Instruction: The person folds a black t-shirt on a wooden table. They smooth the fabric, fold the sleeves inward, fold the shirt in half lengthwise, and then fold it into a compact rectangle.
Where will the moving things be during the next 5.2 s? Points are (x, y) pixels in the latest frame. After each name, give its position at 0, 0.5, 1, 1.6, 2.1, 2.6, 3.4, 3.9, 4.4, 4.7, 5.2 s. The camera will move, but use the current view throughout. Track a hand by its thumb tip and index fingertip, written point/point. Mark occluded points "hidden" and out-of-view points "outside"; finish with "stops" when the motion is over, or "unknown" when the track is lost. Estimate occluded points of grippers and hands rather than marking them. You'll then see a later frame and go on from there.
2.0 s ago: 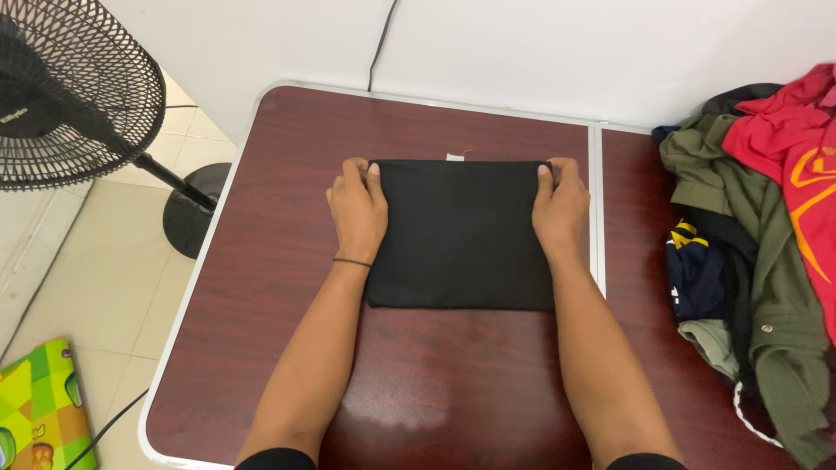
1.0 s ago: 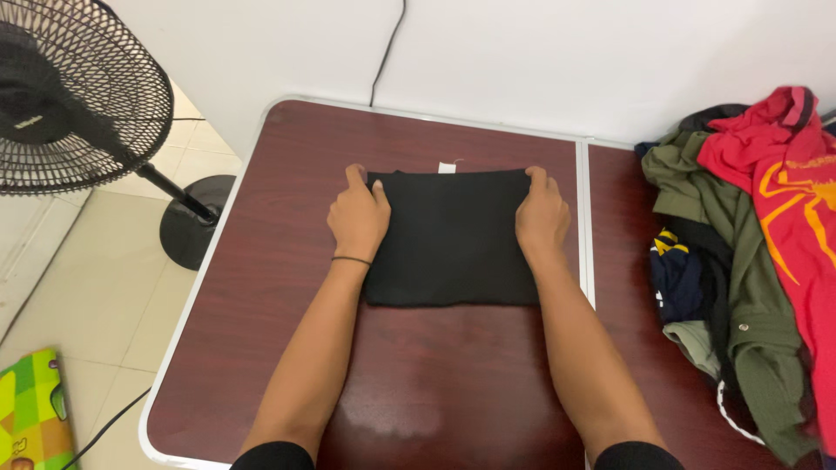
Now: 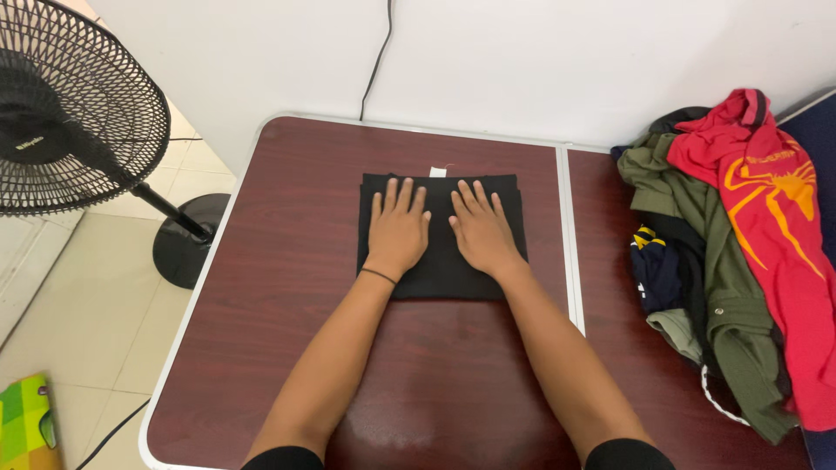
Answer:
black t-shirt: (441, 236) (449, 235) (446, 238) (447, 238) (447, 234) (445, 236) (451, 213) (457, 215) (462, 245) (464, 253) (466, 262)
left hand: (428, 215)/(417, 186) (406, 202)/(381, 175) (379, 187)/(360, 173) (378, 182)/(372, 178) (426, 198)/(425, 175) (394, 198)/(374, 170) (430, 237)/(411, 198) (409, 260)/(391, 213) (429, 289)/(420, 255) (423, 228)/(420, 198) (425, 214)/(405, 195)
right hand: (454, 218)/(458, 192) (489, 198)/(508, 174) (525, 181)/(536, 172) (520, 181)/(528, 182) (460, 207)/(466, 180) (495, 200)/(524, 178) (466, 229)/(480, 191) (496, 247)/(507, 211) (485, 293)/(494, 257) (494, 242)/(499, 221) (510, 230)/(523, 195)

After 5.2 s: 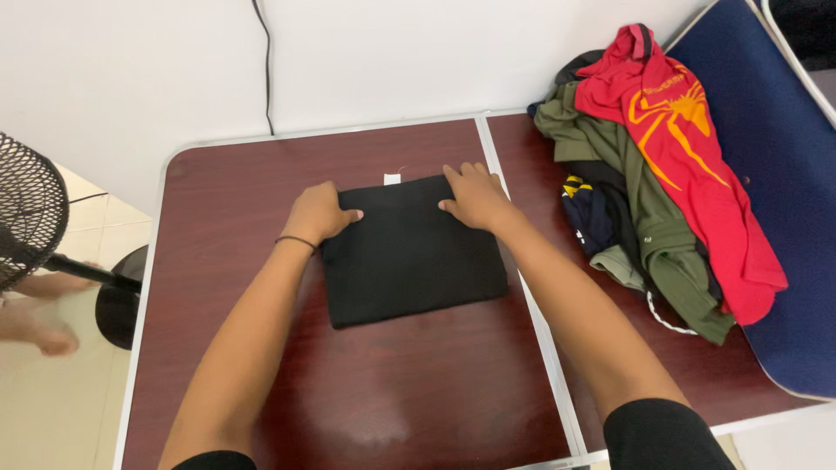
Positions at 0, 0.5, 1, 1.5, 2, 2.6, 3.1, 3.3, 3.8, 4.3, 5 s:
black t-shirt: (411, 249) (425, 243) (443, 227) (451, 120) (453, 203) (460, 239) (454, 238) (455, 237) (454, 238) (459, 232) (454, 240)
left hand: (357, 215)/(334, 201) (367, 199)/(361, 188) (381, 182)/(384, 166) (373, 108)/(380, 94) (390, 268)/(395, 253) (437, 188)/(434, 174) (428, 207)/(410, 171) (416, 202)/(386, 167) (437, 223)/(426, 185) (434, 210)/(423, 175) (441, 230)/(420, 188)
right hand: (443, 207)/(448, 170) (467, 200)/(470, 181) (495, 185)/(494, 188) (527, 120)/(524, 101) (533, 264)/(505, 253) (482, 199)/(480, 178) (479, 204)/(503, 171) (492, 203)/(523, 173) (466, 218)/(484, 181) (460, 216)/(470, 185) (460, 221)/(469, 189)

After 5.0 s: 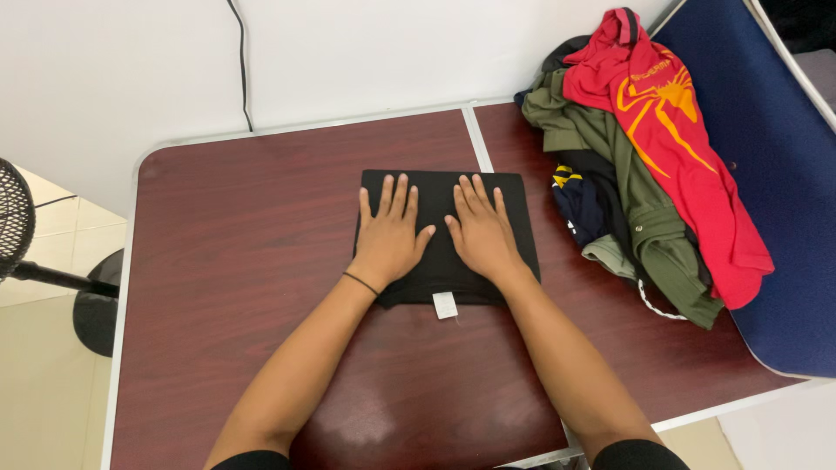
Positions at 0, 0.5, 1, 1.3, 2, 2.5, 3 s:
black t-shirt: (444, 238) (440, 247) (435, 199) stops
left hand: (431, 228)/(409, 186) (405, 263)/(386, 221) (416, 223)/(398, 181) (399, 243)/(374, 198) (383, 250)/(362, 204) (400, 261)/(400, 225) (383, 248)/(386, 222)
right hand: (449, 218)/(458, 186) (480, 253)/(494, 220) (458, 215)/(470, 183) (480, 230)/(499, 191) (477, 239)/(493, 200) (459, 259)/(454, 227) (472, 257)/(469, 229)

